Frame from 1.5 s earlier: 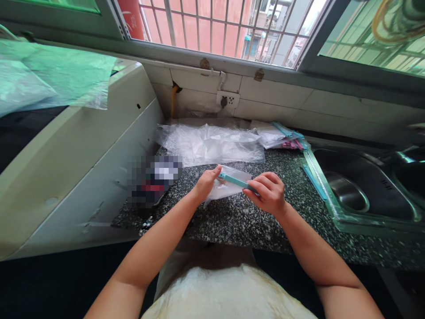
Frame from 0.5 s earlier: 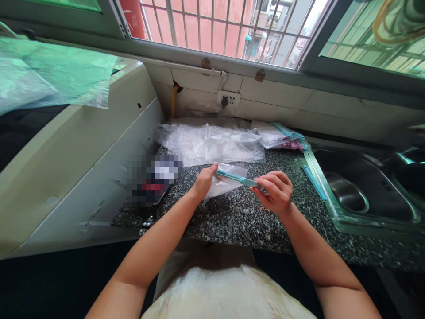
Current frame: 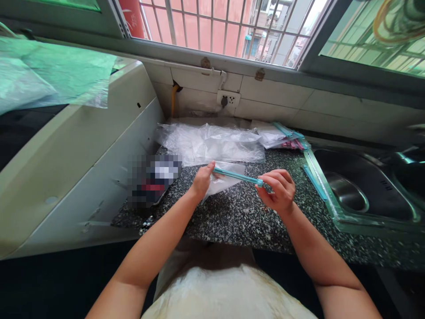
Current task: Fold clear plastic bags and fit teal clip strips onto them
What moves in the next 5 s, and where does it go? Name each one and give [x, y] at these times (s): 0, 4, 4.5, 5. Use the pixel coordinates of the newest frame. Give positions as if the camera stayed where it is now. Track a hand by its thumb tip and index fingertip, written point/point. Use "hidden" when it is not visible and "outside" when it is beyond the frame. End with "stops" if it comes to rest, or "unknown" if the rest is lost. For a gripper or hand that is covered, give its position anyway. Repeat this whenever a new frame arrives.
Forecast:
teal sealing clip strip: [246, 178] [260, 170] [264, 175] [264, 175]
left hand: [217, 159]/[216, 173] [208, 153]/[206, 164] [208, 156]/[209, 165] [209, 152]/[212, 166]
right hand: [257, 184]/[258, 181] [262, 171]/[264, 164] [253, 176]/[255, 171] [251, 176]/[254, 175]

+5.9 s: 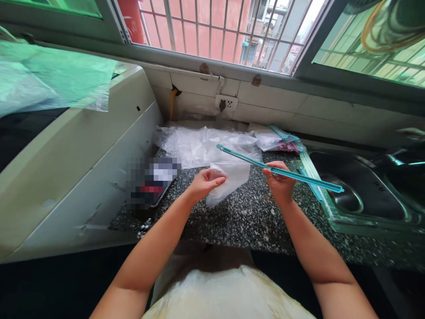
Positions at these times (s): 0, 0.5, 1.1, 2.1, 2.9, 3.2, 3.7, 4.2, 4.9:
teal sealing clip strip: [276, 170] [262, 177] [263, 179] [260, 179] [256, 177] [252, 179] [248, 182] [240, 180] [231, 180]
left hand: [227, 180]/[225, 177] [228, 180]/[226, 181] [225, 172]/[223, 181] [224, 171]/[222, 172] [221, 168]/[216, 173] [221, 169]/[217, 173] [223, 172]/[218, 175] stops
right hand: [263, 169]/[265, 166] [251, 177]/[252, 175] [252, 177]/[254, 176] [249, 179]/[251, 178] [258, 180]/[260, 174] [255, 183]/[256, 178] [253, 186]/[254, 180] [251, 185]/[251, 182] [248, 185]/[245, 179]

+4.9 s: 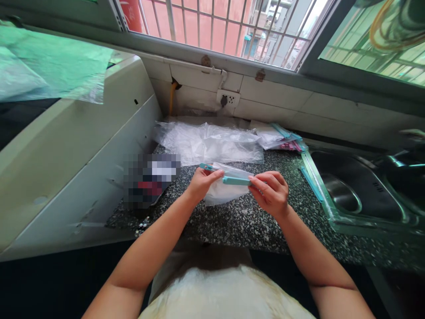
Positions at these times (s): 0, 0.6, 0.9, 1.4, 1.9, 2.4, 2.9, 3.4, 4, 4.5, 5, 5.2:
small folded clear plastic bag: [227, 186] [225, 188] [225, 188] [226, 188] [225, 188] [225, 188] [224, 188] [223, 188] [222, 186] [223, 195] stops
left hand: [225, 172]/[221, 176] [230, 176]/[223, 178] [229, 176]/[223, 178] [228, 175]/[222, 178] [227, 174]/[220, 178] [229, 175]/[223, 178] [224, 174]/[222, 175] [227, 174]/[223, 175] [224, 169]/[217, 175] [231, 184]/[221, 186] [230, 178]/[222, 183] [230, 178]/[222, 182]
right hand: [250, 185]/[247, 179] [246, 184]/[241, 177] [246, 184]/[239, 177] [247, 183]/[243, 178] [246, 183]/[243, 178] [245, 183]/[241, 178] [244, 182]/[241, 178] [244, 182]/[241, 178] [241, 184]/[239, 180] [234, 193]/[236, 195] stops

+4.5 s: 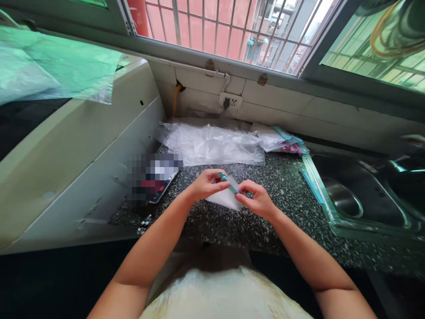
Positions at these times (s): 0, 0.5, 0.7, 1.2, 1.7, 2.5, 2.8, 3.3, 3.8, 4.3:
teal sealing clip strip: [230, 184] [232, 185] [232, 185] [232, 185] [232, 184] [249, 175] [251, 176] [252, 176] [263, 167] [263, 168]
small folded clear plastic bag: [224, 195] [225, 195] [225, 195] [226, 195] [226, 194] [238, 183] [240, 184] [240, 184] [246, 179] [246, 179]
right hand: [236, 194]/[237, 196] [235, 193]/[238, 197] [235, 193]/[238, 197] [236, 193]/[238, 197] [237, 191]/[239, 195] [253, 180]/[251, 182] [255, 180]/[253, 181] [255, 179]/[252, 179] [266, 173]/[265, 173] [266, 173]/[265, 173]

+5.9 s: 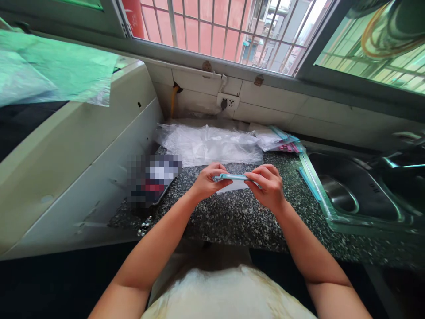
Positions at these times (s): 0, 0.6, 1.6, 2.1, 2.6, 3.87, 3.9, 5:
teal sealing clip strip: [236, 177] [236, 168] [234, 164] [230, 159] [229, 159] [224, 154] [224, 153] [221, 151]
small folded clear plastic bag: [234, 184] [235, 178] [234, 180] [234, 177] [233, 176] [231, 170] [231, 170] [228, 167]
left hand: [233, 182]/[232, 180] [227, 171]/[223, 172] [224, 168]/[218, 170] [219, 164]/[214, 168] [219, 163]/[213, 169] [214, 161]/[211, 163] [214, 161]/[211, 163] [210, 159]/[206, 158]
right hand: [246, 180]/[243, 177] [253, 175]/[256, 161] [250, 176]/[250, 179] [249, 177]/[249, 179] [249, 176]/[249, 179] [247, 177]/[246, 181] stops

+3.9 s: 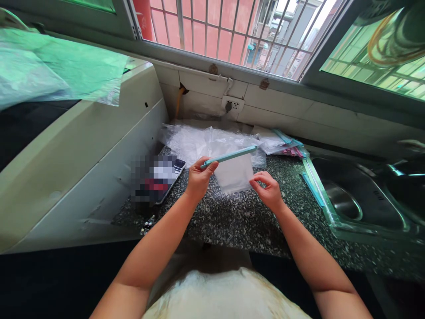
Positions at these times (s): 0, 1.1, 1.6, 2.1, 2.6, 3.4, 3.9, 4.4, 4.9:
teal sealing clip strip: [230, 156] [226, 153] [237, 164] [241, 174] [242, 176] [302, 131] [297, 132] [288, 137] [301, 145]
small folded clear plastic bag: [234, 173] [232, 169] [236, 173] [238, 182] [239, 184] [283, 144] [282, 137] [274, 138] [278, 138]
left hand: [218, 163]/[215, 165] [214, 160]/[210, 159] [227, 169]/[225, 167] [232, 176]/[233, 173] [234, 177]/[234, 174] [271, 146]/[267, 147] [276, 132]/[273, 132] [272, 123]/[269, 127] [227, 108]/[226, 111]
right hand: [250, 180]/[249, 184] [248, 180]/[249, 185] [253, 179]/[254, 171] [259, 177]/[257, 171] [260, 178]/[257, 175] [305, 147]/[304, 146] [296, 141]/[296, 141] [290, 141]/[289, 143] [277, 140]/[275, 141]

